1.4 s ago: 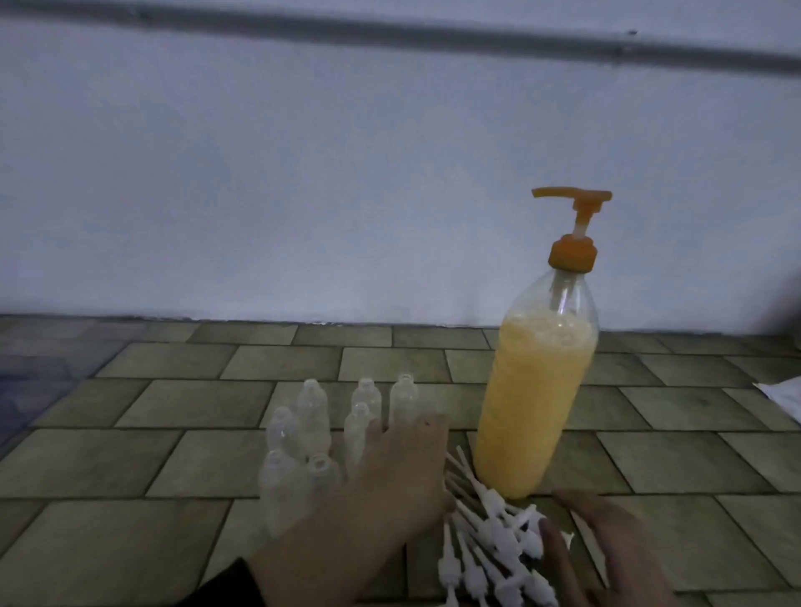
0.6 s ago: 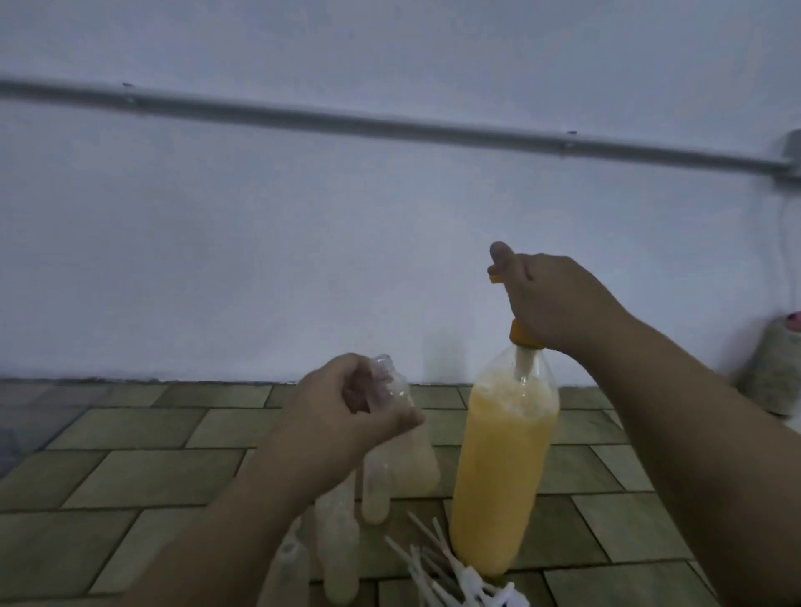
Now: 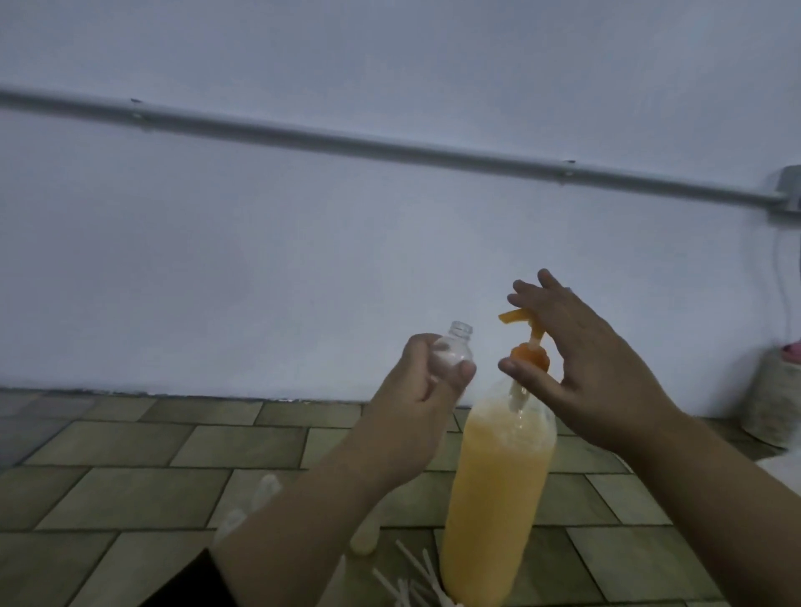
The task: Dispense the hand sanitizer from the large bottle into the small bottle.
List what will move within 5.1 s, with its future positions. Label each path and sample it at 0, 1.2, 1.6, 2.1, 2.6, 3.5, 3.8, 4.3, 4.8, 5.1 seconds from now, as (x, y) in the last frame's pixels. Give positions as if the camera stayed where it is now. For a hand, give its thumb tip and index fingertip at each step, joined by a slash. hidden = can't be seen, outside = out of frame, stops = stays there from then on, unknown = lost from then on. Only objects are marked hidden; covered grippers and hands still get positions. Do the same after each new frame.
small clear plastic bottle: (446, 363) (465, 346) (468, 341) (460, 342) (456, 339) (454, 350) (459, 353) (457, 345) (463, 336) (469, 334)
left hand: (475, 356)/(462, 338) (494, 349)/(475, 328) (486, 349)/(478, 321) (479, 357)/(470, 312) (477, 358)/(465, 304) (475, 368)/(471, 307) (475, 373)/(473, 314) (475, 365)/(474, 307) (486, 358)/(478, 298) (486, 353)/(483, 296)
right hand: (501, 358)/(503, 285) (517, 344)/(505, 282) (547, 315)/(498, 290) (536, 322)/(506, 288) (523, 332)/(504, 280) (516, 320)/(491, 312) (527, 321)/(499, 319) (537, 318)/(506, 313) (543, 312)/(507, 299) (540, 318)/(514, 306)

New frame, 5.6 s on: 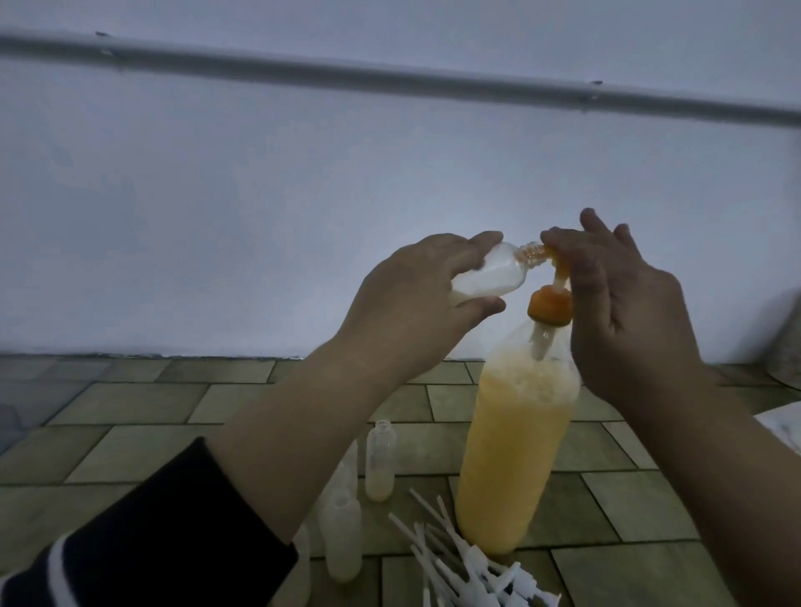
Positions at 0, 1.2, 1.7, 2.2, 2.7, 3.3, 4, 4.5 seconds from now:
small clear plastic bottle: (486, 274) (481, 280) (480, 279) (487, 276) (476, 281) (369, 495) (380, 563) (386, 570)
left hand: (507, 296)/(504, 226) (500, 302)/(497, 234) (500, 303)/(495, 239) (505, 298)/(496, 243) (503, 301)/(490, 248) (415, 488)/(398, 429) (398, 568)/(397, 504) (406, 565)/(397, 499)
right hand: (582, 245)/(540, 235) (563, 255)/(531, 249) (556, 242)/(523, 249) (566, 242)/(531, 245) (554, 247)/(523, 242) (564, 248)/(529, 245) (566, 249)/(530, 251) (564, 246)/(531, 254)

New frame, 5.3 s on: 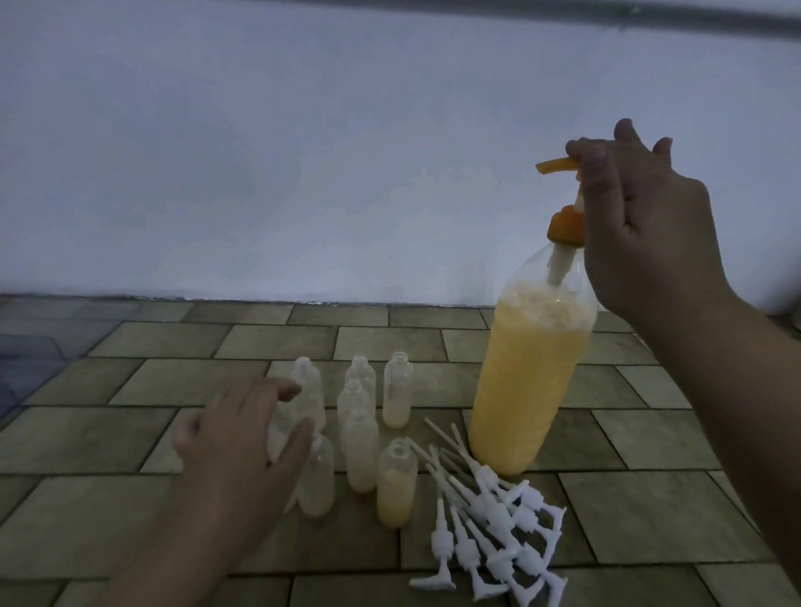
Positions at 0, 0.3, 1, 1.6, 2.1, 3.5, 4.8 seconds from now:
small clear plastic bottle: (317, 477) (317, 477) (323, 473) (322, 344) (483, 200) (506, 200) (511, 184)
left hand: (315, 418)/(310, 395) (362, 482)/(331, 432) (342, 525)/(344, 449) (364, 334)/(334, 306) (516, 214)/(484, 203) (529, 221)/(514, 175) (531, 213)/(516, 166)
right hand: (594, 154)/(557, 160) (601, 150)/(562, 154) (601, 151)/(561, 157) (597, 152)/(559, 164) (594, 156)/(563, 152) (589, 175)/(553, 184) (586, 168)/(564, 154)

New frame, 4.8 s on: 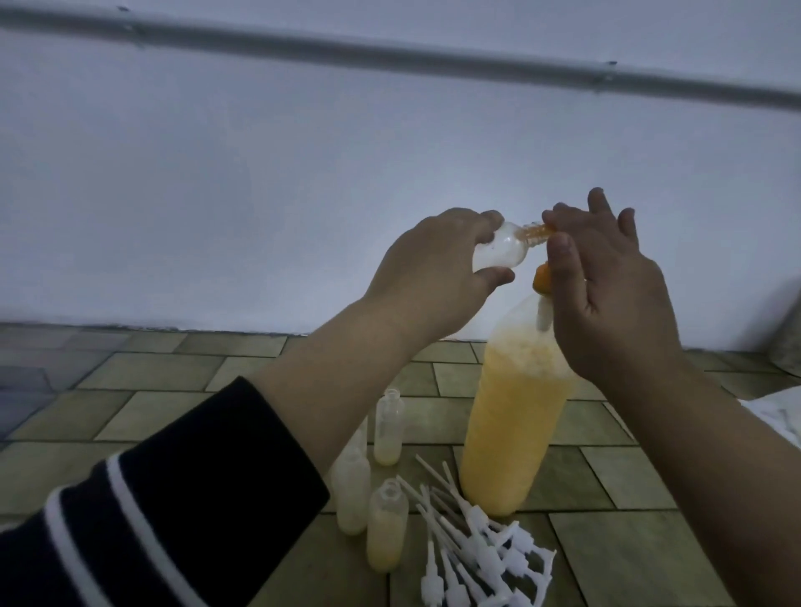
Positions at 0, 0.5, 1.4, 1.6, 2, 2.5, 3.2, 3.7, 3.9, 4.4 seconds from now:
small clear plastic bottle: (494, 250) (492, 260) (499, 263) (494, 257) (494, 269) (499, 267) (493, 261) (495, 264) (500, 248) (503, 261)
left hand: (514, 268)/(500, 224) (510, 278)/(497, 239) (515, 282)/(509, 235) (511, 274)/(502, 230) (513, 285)/(506, 241) (515, 283)/(509, 237) (511, 277)/(497, 245) (514, 283)/(502, 244) (515, 267)/(505, 226) (520, 280)/(513, 242)
right hand: (561, 235)/(543, 215) (567, 237)/(534, 233) (563, 250)/(547, 235) (558, 236)/(535, 230) (552, 252)/(537, 240) (568, 248)/(541, 236) (566, 240)/(534, 234) (566, 246)/(535, 241) (582, 222)/(545, 226) (577, 239)/(544, 241)

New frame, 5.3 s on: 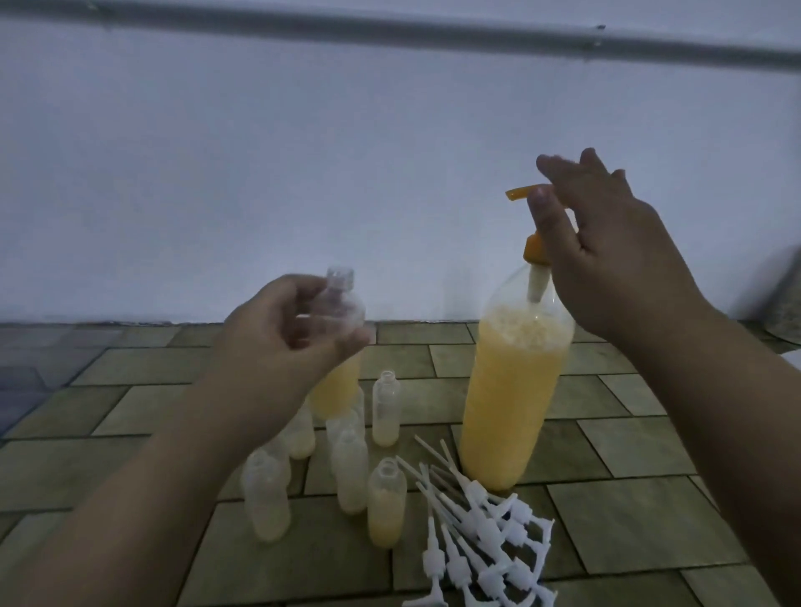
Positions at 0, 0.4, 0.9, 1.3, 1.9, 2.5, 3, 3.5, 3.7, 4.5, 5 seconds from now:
small clear plastic bottle: (335, 344) (286, 498) (302, 515) (320, 506) stops
small clear plastic bottle: (267, 497) (267, 497) (267, 497) (267, 497) (267, 497) (269, 493) (316, 265) (466, 227) (471, 224) (475, 217) (479, 215)
left hand: (371, 337)/(348, 289) (330, 500)/(302, 451) (340, 529)/(333, 478) (345, 509)/(328, 454) (297, 538)/(275, 445) (296, 487)/(274, 473) (361, 278)/(333, 250) (486, 245)/(463, 203) (494, 239)/(469, 196) (485, 235)/(481, 177) (485, 233)/(486, 173)
right hand: (538, 192)/(536, 159) (542, 206)/(542, 175) (541, 203)/(541, 174) (542, 203)/(540, 174) (544, 201)/(542, 173) (543, 203)/(540, 174) (543, 200)/(540, 160) (552, 200)/(533, 167) (545, 200)/(530, 169) (539, 197)/(532, 175) (537, 200)/(525, 182)

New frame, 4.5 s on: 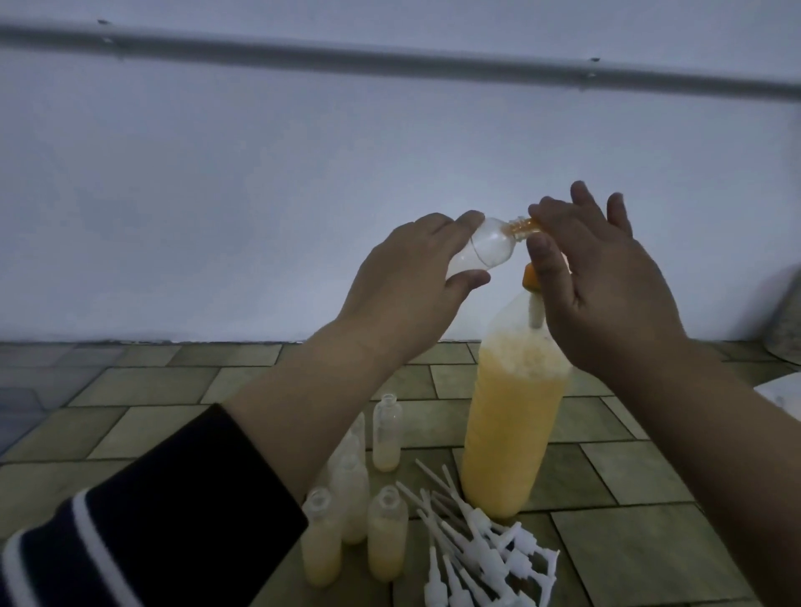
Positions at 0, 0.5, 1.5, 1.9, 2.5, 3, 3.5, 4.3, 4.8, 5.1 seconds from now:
small clear plastic bottle: (477, 249) (481, 246) (479, 260) (484, 266) (481, 268) (481, 271) (485, 267) (487, 250) (481, 253) (435, 264)
left hand: (486, 264)/(482, 207) (486, 261)/(486, 203) (485, 274)/(486, 211) (487, 282)/(488, 218) (484, 284)/(485, 221) (485, 289)/(486, 227) (485, 283)/(487, 219) (490, 270)/(495, 205) (488, 270)/(489, 219) (449, 278)/(443, 227)
right hand: (539, 230)/(532, 205) (537, 232)/(525, 211) (528, 240)/(519, 227) (536, 247)/(527, 236) (530, 253)/(523, 235) (539, 250)/(522, 239) (543, 247)/(524, 231) (555, 224)/(527, 213) (546, 212)/(517, 237) (553, 188)/(527, 227)

